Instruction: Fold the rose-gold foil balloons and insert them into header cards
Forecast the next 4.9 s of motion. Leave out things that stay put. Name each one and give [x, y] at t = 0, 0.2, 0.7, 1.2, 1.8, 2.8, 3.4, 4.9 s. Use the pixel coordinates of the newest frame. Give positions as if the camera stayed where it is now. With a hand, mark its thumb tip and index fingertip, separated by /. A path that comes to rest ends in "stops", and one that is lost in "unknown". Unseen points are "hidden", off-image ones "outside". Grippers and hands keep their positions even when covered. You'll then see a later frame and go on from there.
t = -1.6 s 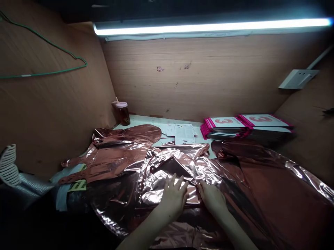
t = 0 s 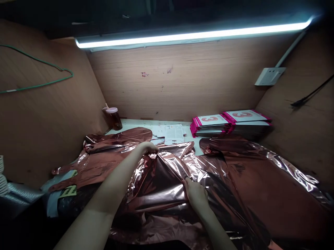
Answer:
rose-gold foil balloon: [168, 177] [165, 177] [164, 177] [167, 182] [168, 188] [179, 193] [176, 192] [166, 202]
left hand: [161, 147]/[157, 147] [164, 155]/[162, 155] [173, 203]/[171, 177] [150, 214]/[160, 191] [139, 197]/[141, 205] [177, 203]/[174, 183] [175, 205]/[173, 184] [162, 172]/[168, 164]
right hand: [185, 180]/[186, 186] [185, 180]/[186, 186] [185, 180]/[186, 185] [192, 202]/[182, 198] [199, 213]/[192, 214] [205, 189]/[206, 191] [206, 183]/[209, 172] [189, 224]/[167, 199]

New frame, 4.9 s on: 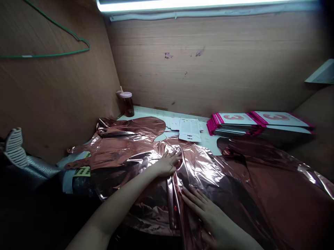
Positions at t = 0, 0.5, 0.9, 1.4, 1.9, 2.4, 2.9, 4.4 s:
rose-gold foil balloon: [180, 198] [176, 196] [173, 176] [174, 173] [173, 178] [170, 170] [171, 174] [173, 190]
left hand: [176, 167]/[183, 159] [164, 212]/[176, 201] [164, 186]/[163, 180] [168, 181]/[178, 169] [174, 171]/[180, 153] [177, 174]/[178, 172] [176, 160]/[172, 154] [167, 202]/[171, 201]
right hand: [206, 225]/[183, 197] [186, 212]/[173, 200] [181, 182]/[182, 186] [182, 187]/[175, 171] [182, 184]/[182, 168] [181, 184]/[179, 170] [180, 185]/[180, 171] [189, 208]/[180, 200]

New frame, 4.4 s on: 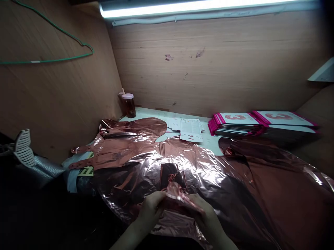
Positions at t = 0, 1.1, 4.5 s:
rose-gold foil balloon: [174, 189] [169, 182] [191, 228]
white and pink header card: [191, 130] [191, 130] [168, 187]
left hand: [169, 201]/[172, 200] [169, 191]/[168, 172] [151, 174]/[183, 175]
right hand: [190, 207]/[182, 199] [170, 181]/[176, 166] outside/[208, 237]

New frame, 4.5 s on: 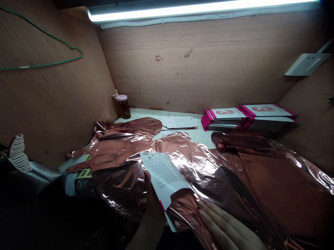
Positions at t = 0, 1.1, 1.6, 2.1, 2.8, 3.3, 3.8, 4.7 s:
rose-gold foil balloon: [185, 212] [184, 217] [180, 217] [189, 211] [191, 219] [191, 214] [181, 190] [176, 188]
white and pink header card: [164, 181] [166, 180] [173, 179] [182, 177] [183, 201] [187, 198] [180, 179] [175, 182]
left hand: [148, 169]/[178, 168] [175, 177]/[181, 173] unknown
right hand: [214, 248]/[199, 216] [190, 231]/[183, 206] [180, 238]/[175, 212] [197, 215]/[188, 203] [195, 223]/[193, 222] [198, 225]/[199, 225] [193, 203]/[185, 200] [171, 190]/[172, 194]

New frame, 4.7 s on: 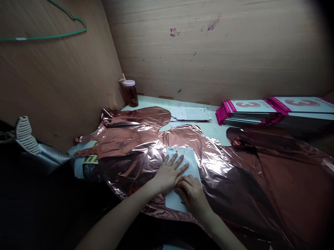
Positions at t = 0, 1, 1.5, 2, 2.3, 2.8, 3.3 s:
rose-gold foil balloon: [182, 184] [182, 184] [182, 183] [181, 183] [184, 180] [179, 176] [179, 173]
white and pink header card: [182, 178] [182, 179] [182, 179] [181, 178] [184, 178] [179, 176] [179, 170]
right hand: [177, 186]/[178, 190] [176, 187]/[177, 190] [177, 187]/[178, 190] [186, 188]/[185, 194] unknown

